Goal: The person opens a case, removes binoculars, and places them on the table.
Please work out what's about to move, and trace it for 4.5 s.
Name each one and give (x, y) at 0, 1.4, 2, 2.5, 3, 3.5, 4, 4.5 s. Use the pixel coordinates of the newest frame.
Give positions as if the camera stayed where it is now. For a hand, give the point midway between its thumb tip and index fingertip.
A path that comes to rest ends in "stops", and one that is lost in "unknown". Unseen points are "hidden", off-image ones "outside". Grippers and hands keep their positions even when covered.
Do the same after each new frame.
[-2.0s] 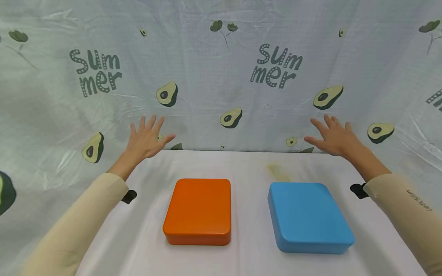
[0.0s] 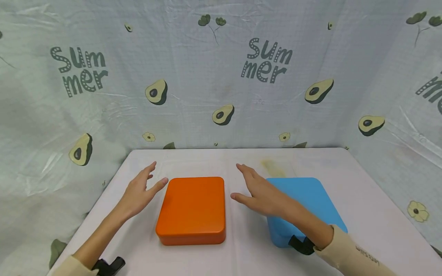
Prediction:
left hand: (158, 170) (171, 193) (173, 193) (173, 191) (175, 190) (170, 188) (167, 196) (167, 194)
right hand: (232, 179) (208, 213) stops

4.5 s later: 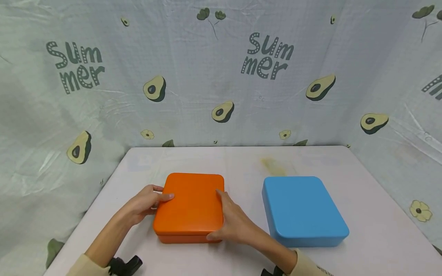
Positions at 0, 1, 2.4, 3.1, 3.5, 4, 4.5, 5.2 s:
orange case lid: (191, 202) (193, 201) (192, 200) (192, 200) (192, 200) (190, 199) (189, 195) (182, 186)
left hand: (166, 193) (168, 191) (166, 192) (166, 191) (166, 190) (165, 189) (162, 186) (156, 178)
right hand: (208, 211) (210, 198) (217, 195) (217, 192) (217, 191) (216, 190) (214, 186) (207, 179)

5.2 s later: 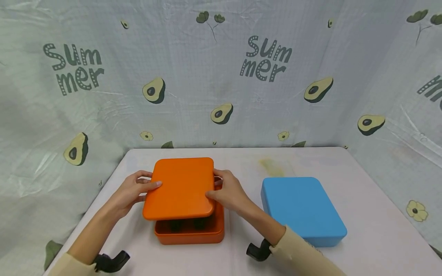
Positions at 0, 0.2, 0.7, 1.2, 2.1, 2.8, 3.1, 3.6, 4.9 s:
orange case lid: (181, 188) (178, 185) (174, 178) (172, 172) (170, 162) (169, 156) (170, 156) (170, 156) (167, 161)
left hand: (155, 179) (152, 177) (148, 172) (145, 166) (143, 159) (143, 161) (142, 161) (144, 163) (139, 167)
right hand: (206, 181) (203, 179) (199, 171) (197, 167) (192, 162) (190, 158) (190, 158) (189, 161) (183, 166)

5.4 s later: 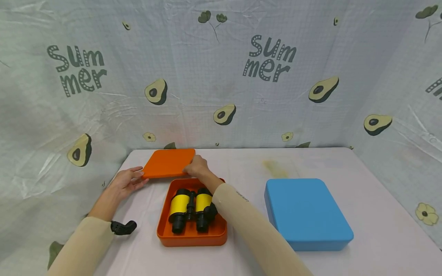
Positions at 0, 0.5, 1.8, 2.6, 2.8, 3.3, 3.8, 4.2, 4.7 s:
left hand: (140, 170) (138, 173) (138, 173) (152, 164) (158, 165) (175, 180) (180, 192) (181, 193) (182, 196)
right hand: (184, 169) (180, 171) (178, 166) (193, 162) (195, 167) (197, 181) (197, 192) (199, 197) (198, 199)

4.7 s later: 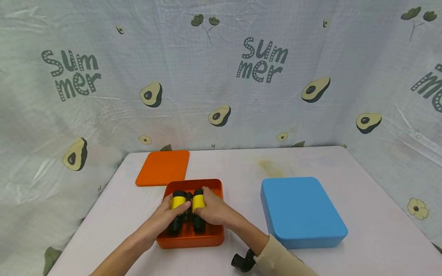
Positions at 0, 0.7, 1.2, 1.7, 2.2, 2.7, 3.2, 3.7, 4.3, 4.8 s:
yellow and black binoculars: (189, 210) (188, 209) (188, 199) (193, 188) (199, 174) (198, 163) (197, 156) (198, 154) (201, 152) (204, 155)
left hand: (178, 197) (181, 197) (180, 190) (177, 188) (181, 172) (178, 161) (180, 154) (181, 152) (186, 150) (190, 153)
right hand: (194, 199) (194, 204) (195, 194) (204, 181) (209, 169) (209, 160) (209, 153) (208, 151) (211, 150) (213, 153)

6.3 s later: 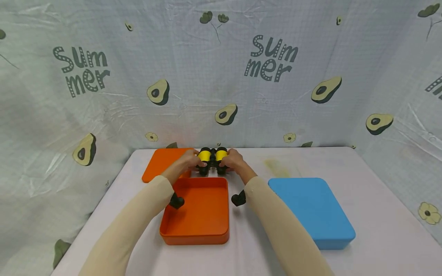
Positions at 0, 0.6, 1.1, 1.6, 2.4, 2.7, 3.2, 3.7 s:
left hand: (199, 158) (199, 159) (200, 147) (211, 142) (235, 164) (252, 181) (267, 195) (271, 201)
right hand: (221, 159) (220, 161) (222, 149) (241, 139) (300, 163) (313, 169) (321, 175) (325, 187)

